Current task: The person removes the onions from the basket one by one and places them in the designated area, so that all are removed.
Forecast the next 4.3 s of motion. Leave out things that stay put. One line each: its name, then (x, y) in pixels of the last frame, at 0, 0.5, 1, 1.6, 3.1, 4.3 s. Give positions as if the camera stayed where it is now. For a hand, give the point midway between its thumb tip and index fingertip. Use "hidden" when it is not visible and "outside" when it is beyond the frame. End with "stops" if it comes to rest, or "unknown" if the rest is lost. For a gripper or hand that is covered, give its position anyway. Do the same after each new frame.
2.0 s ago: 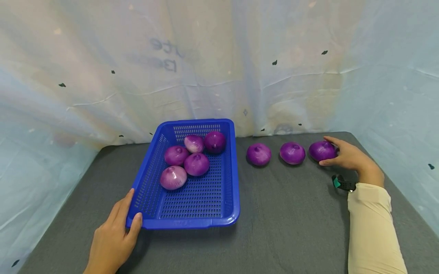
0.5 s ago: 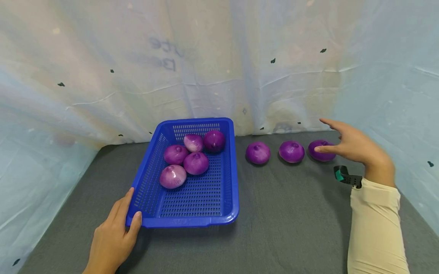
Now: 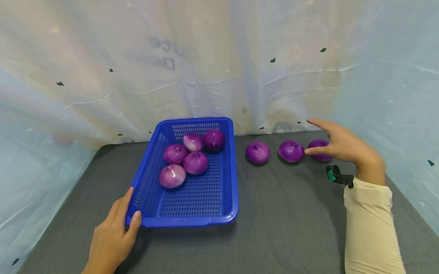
right hand: (304, 135) (292, 138) (286, 138) (238, 143) (190, 165) (186, 167)

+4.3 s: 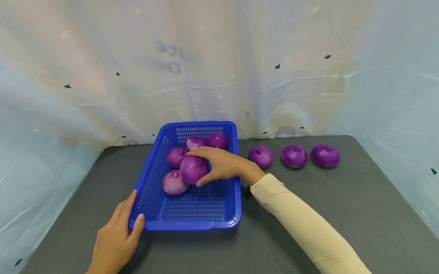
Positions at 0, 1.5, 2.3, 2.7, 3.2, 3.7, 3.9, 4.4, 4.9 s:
purple onion: (194, 170) (217, 189) (245, 167) (255, 166) (264, 174) (266, 182) stops
right hand: (189, 170) (212, 188) (240, 166) (251, 166) (258, 173) (261, 182) (261, 183) (261, 183) (264, 180)

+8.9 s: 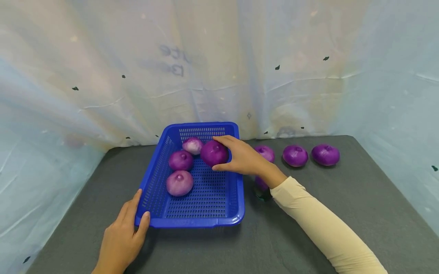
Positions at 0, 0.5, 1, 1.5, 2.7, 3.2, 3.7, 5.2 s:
dark purple onion: hidden (226, 166) (233, 173) (238, 170) (248, 167) (257, 161) (266, 157) (279, 157)

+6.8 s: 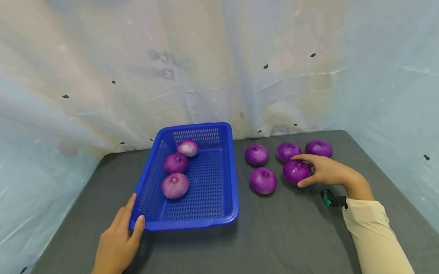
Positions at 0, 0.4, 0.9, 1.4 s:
right hand: (292, 172) (293, 175) (297, 173) (283, 166)

